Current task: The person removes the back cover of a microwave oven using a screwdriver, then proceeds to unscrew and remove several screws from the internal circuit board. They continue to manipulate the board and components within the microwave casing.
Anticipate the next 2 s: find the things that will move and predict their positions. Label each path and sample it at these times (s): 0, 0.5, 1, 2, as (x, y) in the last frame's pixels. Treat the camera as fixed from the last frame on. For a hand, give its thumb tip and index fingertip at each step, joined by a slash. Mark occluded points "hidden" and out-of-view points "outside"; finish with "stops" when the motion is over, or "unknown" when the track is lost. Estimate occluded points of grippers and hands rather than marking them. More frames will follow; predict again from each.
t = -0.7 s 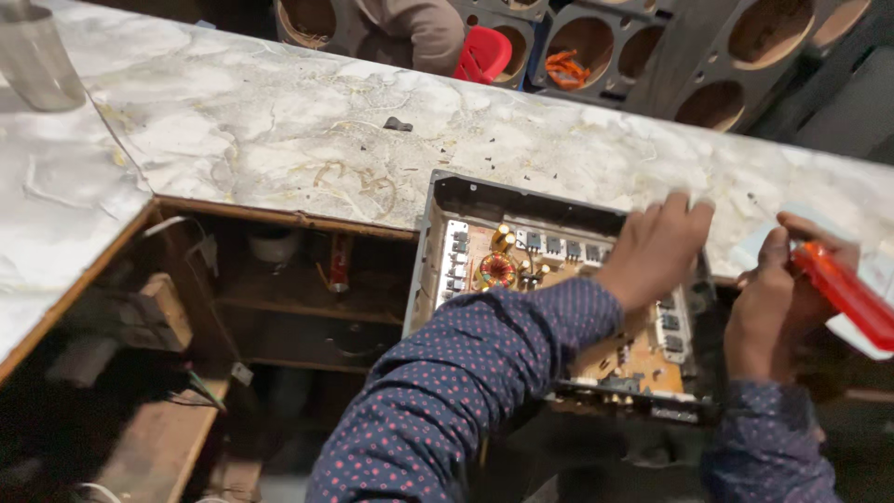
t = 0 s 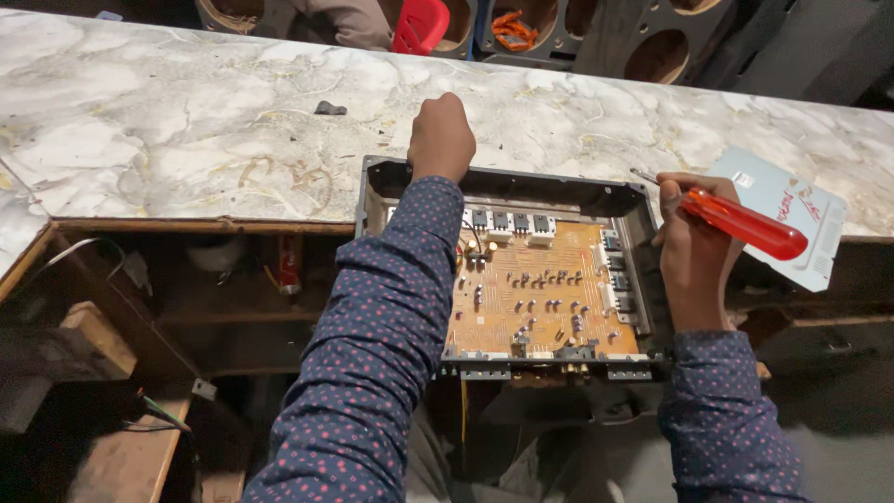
red-handled screwdriver: (729, 218) (730, 217) (736, 163) (584, 151)
left hand: (453, 123)/(454, 119) (451, 123)/(452, 119) (448, 93)/(445, 97) (462, 117)/(461, 98)
right hand: (665, 185)/(672, 181) (661, 185)/(671, 188) (668, 180)/(654, 194) (629, 175)/(638, 169)

